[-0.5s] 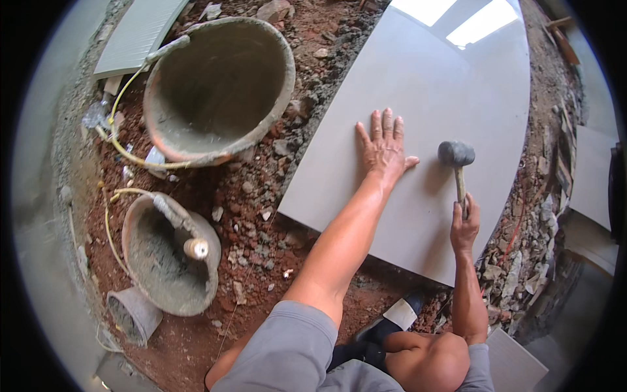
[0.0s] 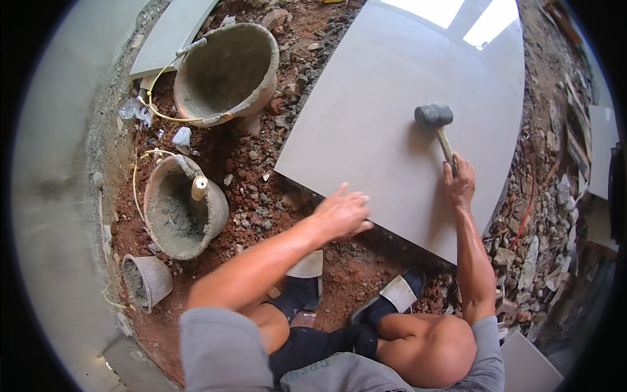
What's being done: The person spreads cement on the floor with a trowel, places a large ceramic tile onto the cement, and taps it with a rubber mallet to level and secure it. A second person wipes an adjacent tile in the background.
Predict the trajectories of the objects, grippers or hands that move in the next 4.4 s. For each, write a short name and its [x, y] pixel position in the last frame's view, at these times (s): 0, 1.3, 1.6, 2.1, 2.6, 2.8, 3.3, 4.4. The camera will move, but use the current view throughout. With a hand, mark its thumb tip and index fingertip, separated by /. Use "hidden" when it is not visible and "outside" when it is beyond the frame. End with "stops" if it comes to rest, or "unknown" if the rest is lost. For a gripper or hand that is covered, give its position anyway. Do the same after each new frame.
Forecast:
rubber mallet with wooden handle: [441, 135] [443, 157] [443, 157] [443, 157] [443, 157] hidden hidden hidden
left hand: [367, 228]/[361, 215] [366, 314]/[369, 296] outside/[204, 373] unknown
right hand: [447, 165]/[455, 153] outside outside outside outside outside/[170, 391] outside/[145, 383] outside

